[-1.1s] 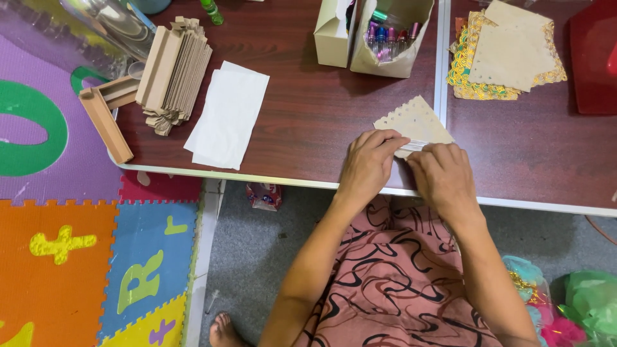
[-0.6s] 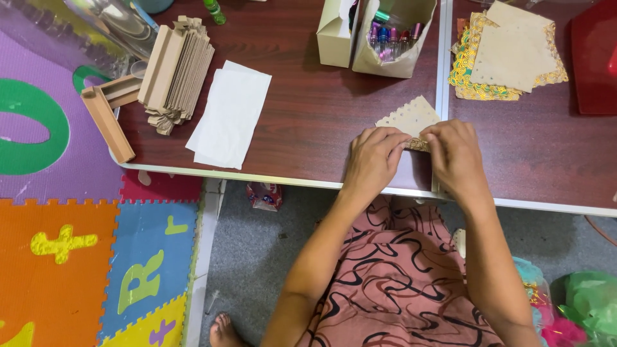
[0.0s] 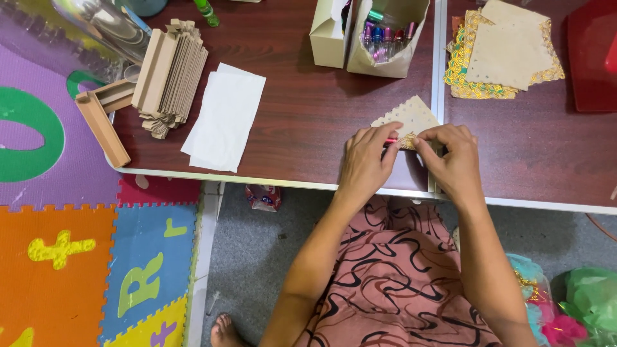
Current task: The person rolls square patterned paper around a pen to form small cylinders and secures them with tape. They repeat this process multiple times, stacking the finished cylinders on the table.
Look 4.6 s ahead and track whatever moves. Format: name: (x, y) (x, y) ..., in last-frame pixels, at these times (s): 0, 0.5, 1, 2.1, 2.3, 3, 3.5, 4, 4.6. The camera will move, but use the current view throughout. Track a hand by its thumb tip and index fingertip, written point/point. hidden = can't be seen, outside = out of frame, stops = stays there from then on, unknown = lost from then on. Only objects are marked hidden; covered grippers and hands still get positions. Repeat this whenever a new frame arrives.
left hand: (397, 146)/(401, 128) (398, 146)/(404, 140) (394, 152)/(403, 135) (398, 146)/(404, 135) (399, 146)/(405, 133) (401, 151)/(406, 135) (401, 148)/(403, 144) stops
right hand: (414, 142)/(418, 141) (410, 148)/(411, 140) (410, 148)/(411, 138) (430, 147)/(427, 132) (431, 149)/(428, 134) (429, 153)/(428, 139) (430, 153)/(426, 142) stops

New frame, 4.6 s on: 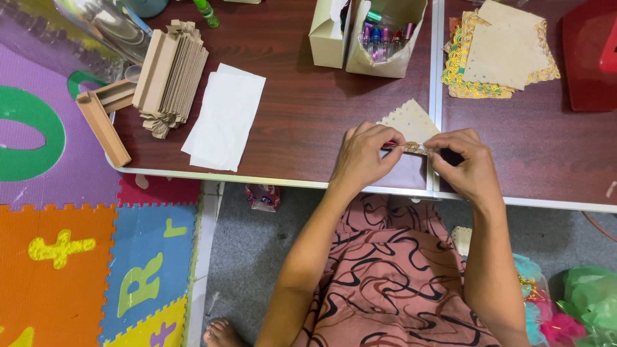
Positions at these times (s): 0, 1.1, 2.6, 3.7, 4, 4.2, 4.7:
square patterned wrapping paper: (411, 128) (412, 126) (411, 125) (401, 121) stops
left hand: (400, 150)/(401, 147) (402, 153)/(399, 132) (399, 148)/(404, 144) (406, 160)/(411, 133) (404, 159)/(412, 131) (407, 155)/(413, 124) (406, 162)/(413, 123)
right hand: (430, 155)/(426, 145) (412, 152)/(411, 146) (414, 153)/(419, 142) (418, 137)/(418, 126) (420, 142)/(421, 133) (420, 136)/(422, 128) (418, 128)/(419, 117)

